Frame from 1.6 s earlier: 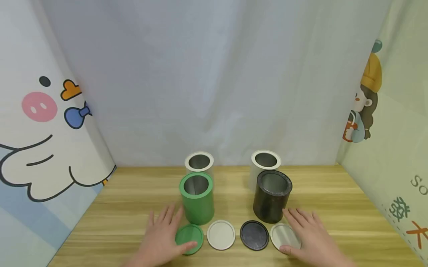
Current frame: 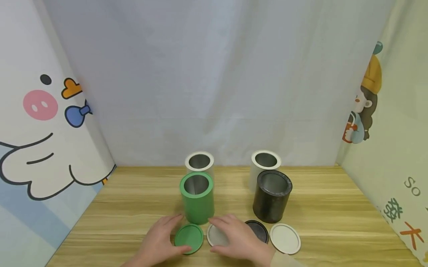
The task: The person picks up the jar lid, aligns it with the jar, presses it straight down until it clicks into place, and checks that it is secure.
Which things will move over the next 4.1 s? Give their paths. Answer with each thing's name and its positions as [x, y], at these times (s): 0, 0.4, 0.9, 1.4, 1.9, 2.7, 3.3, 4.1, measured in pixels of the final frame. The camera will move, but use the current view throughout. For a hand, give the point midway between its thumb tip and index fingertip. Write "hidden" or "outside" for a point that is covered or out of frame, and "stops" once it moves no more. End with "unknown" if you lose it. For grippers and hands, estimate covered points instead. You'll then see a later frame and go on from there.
left hand: [187, 225] [187, 228] [186, 229] [185, 232] [185, 232] [185, 233] [185, 234] [188, 228]
right hand: [208, 228] [202, 228] [198, 230] [196, 234] [196, 234] [195, 233] [197, 233] [201, 226]

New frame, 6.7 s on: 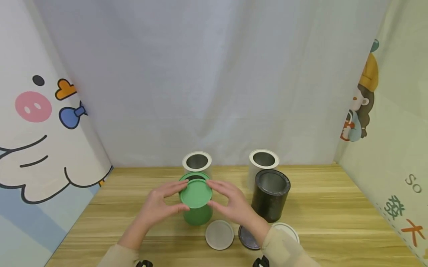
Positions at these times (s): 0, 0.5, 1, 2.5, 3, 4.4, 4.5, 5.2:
green jar lid: [196, 194] [195, 186] stops
left hand: [188, 193] [187, 185] [186, 181] [186, 181] [187, 182] [186, 184] stops
right hand: [206, 190] [204, 182] [203, 179] [200, 178] [197, 181] [197, 182] [197, 182] [202, 183]

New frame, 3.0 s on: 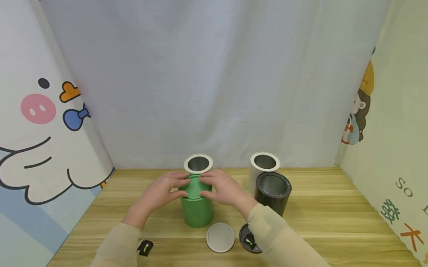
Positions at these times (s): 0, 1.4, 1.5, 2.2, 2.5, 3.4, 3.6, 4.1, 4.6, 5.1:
left hand: [188, 184] [188, 186] [188, 186] [186, 187] [183, 193] [187, 198] stops
right hand: [198, 183] [198, 184] [199, 184] [204, 185] [205, 190] [203, 197] stops

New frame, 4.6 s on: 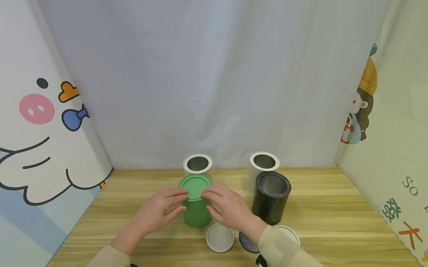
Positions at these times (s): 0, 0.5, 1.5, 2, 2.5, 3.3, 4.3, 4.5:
left hand: [187, 199] [189, 198] [195, 201] [207, 211] [216, 225] [216, 230] [216, 236] [215, 235]
right hand: [202, 197] [203, 199] [213, 203] [221, 207] [227, 217] [225, 229] [222, 233] [221, 234]

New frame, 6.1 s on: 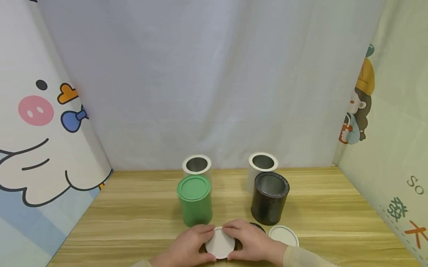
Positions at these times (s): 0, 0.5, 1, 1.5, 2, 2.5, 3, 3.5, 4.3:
white jar lid: [220, 243] [221, 239] [224, 234] [225, 224] [225, 211] [221, 200] [213, 189] [206, 177] [199, 165]
left hand: [214, 237] [216, 234] [216, 228] [217, 220] [216, 209] [212, 198] [205, 188] [198, 176] [193, 165]
right hand: [220, 236] [222, 233] [225, 228] [227, 218] [228, 207] [224, 197] [217, 187] [212, 175] [206, 163]

